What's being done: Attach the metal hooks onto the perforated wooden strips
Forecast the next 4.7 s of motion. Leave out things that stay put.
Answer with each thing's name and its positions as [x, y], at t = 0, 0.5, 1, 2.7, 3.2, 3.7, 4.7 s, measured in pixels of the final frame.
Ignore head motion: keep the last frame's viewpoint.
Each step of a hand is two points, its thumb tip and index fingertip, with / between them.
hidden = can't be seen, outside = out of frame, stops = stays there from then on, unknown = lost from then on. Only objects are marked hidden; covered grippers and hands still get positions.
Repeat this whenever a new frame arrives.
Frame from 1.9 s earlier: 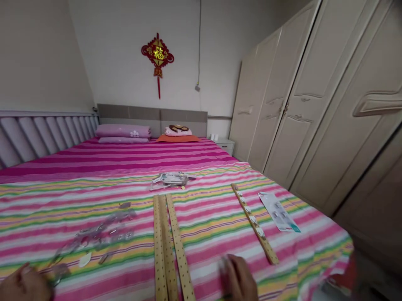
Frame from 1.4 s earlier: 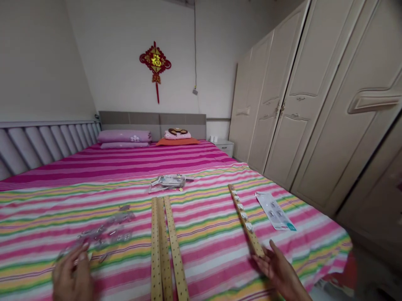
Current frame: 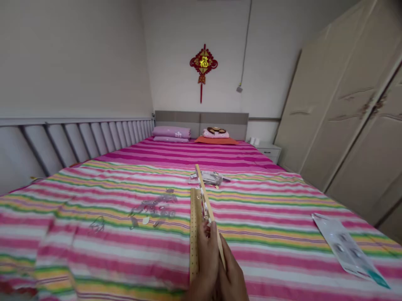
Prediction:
perforated wooden strip: [208, 209] [188, 216] [188, 206] [202, 219] [220, 232] [217, 234] [211, 239]
perforated wooden strip: [209, 228] [209, 228] [209, 228] [209, 228] [209, 228] [209, 228] [204, 240]
left hand: [213, 222]/[211, 221] [181, 208]/[184, 217] [171, 193]/[174, 200] [175, 188]/[176, 193] [178, 205]/[181, 204] [182, 261]/[181, 237] [177, 247]/[178, 237]
right hand: [218, 253]/[220, 233] [197, 252]/[197, 232] [193, 229]/[194, 214] [210, 252]/[212, 240] [230, 255]/[228, 259] unknown

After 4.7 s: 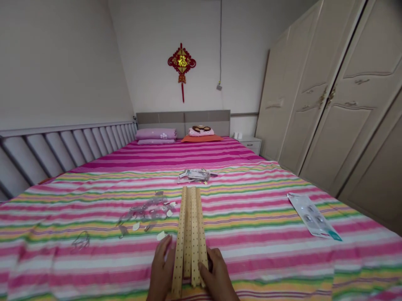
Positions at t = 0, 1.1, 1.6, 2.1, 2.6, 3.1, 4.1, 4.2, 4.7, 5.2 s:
perforated wooden strip: [201, 232] [203, 237] [204, 233] [204, 233] [204, 233] [204, 233] [202, 230] [202, 230] [209, 232] [209, 230]
metal hook with white pad: [161, 236] [161, 236] [161, 236] [161, 236] [161, 236] [161, 236] [163, 237] [167, 236] [195, 239] [209, 252]
left hand: [170, 246]/[171, 237] [180, 266]/[177, 253] outside/[171, 283] outside/[211, 287] [177, 232]/[188, 262] [175, 232]/[185, 261] [164, 239]/[164, 235] [169, 240]/[168, 236] [197, 244]/[193, 243] [206, 249]/[211, 254]
right hand: [203, 262]/[199, 248] [205, 282]/[204, 249] unknown

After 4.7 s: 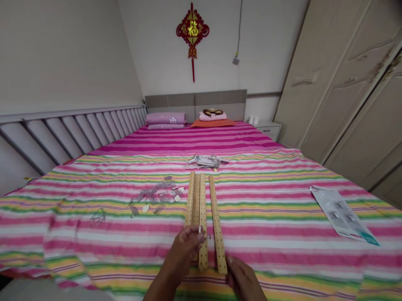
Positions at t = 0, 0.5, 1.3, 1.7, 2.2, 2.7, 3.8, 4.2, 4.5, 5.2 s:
metal hook with white pad: [202, 232] [214, 246] [220, 252] [222, 253] stops
left hand: [203, 234]/[200, 230] [214, 239]/[218, 244] [223, 247]/[228, 257] [222, 249]/[222, 248] [221, 259]/[222, 246] [222, 262]/[222, 250] [221, 271]/[223, 268] [219, 268]/[224, 271] [219, 268]/[225, 269] [219, 276]/[219, 255]
right hand: [228, 257]/[228, 271] [228, 257]/[224, 253] [226, 252]/[225, 260] [228, 251]/[229, 263] [226, 254]/[228, 263] [225, 252]/[228, 264] [224, 257]/[223, 250] stops

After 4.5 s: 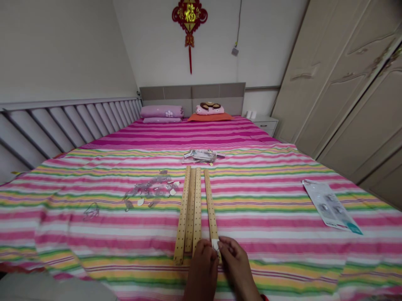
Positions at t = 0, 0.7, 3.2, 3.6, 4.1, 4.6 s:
metal hook with white pad: [173, 192] [173, 192] [167, 200] [165, 199] [163, 198] [166, 201]
left hand: [212, 258]/[217, 259] [212, 266]/[213, 246] [168, 204]/[163, 211] [168, 201]/[161, 207] [170, 202]/[164, 207] [168, 208]/[168, 212]
right hand: [218, 242]/[218, 239] [218, 250]/[217, 241] [195, 215]/[191, 219] [175, 205]/[172, 207] [173, 204]/[172, 208] [178, 200]/[178, 202]

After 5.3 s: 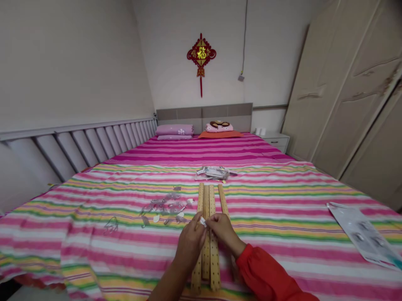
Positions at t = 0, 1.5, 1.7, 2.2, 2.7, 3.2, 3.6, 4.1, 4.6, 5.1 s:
metal hook with white pad: [203, 221] [234, 244] [234, 244] [234, 245] hidden hidden hidden hidden hidden hidden
metal hook with white pad: hidden hidden hidden hidden hidden [180, 217] [180, 217] [176, 219] [174, 217] [208, 217]
left hand: [202, 229]/[207, 229] [232, 245]/[241, 248] [233, 242]/[239, 248] [233, 242]/[236, 247] [194, 224]/[196, 219] [177, 225]/[175, 223] [175, 222]/[176, 220] [173, 225]/[175, 225] [172, 224]/[173, 224] [205, 221]/[205, 227]
right hand: [207, 221]/[209, 227] [238, 244]/[243, 253] [237, 244]/[242, 253] [236, 242]/[238, 244] [228, 232]/[229, 237] [189, 226]/[187, 225] [188, 219]/[186, 222] [190, 218]/[188, 223] [188, 219]/[187, 221] [216, 217]/[213, 211]

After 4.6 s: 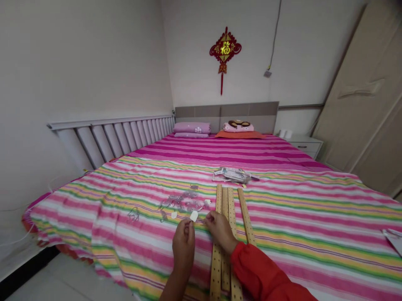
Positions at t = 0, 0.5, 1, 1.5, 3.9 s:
metal hook with white pad: [194, 216] [232, 223] [263, 239] [276, 249] [261, 238]
left hand: [192, 223]/[192, 223] [229, 227]/[227, 233] [258, 240]/[255, 249] [269, 254]/[267, 258] [249, 232]/[249, 222]
right hand: [207, 220]/[206, 222] [242, 224]/[237, 217] [273, 242]/[266, 235] [285, 256]/[280, 255] [263, 228]/[264, 238]

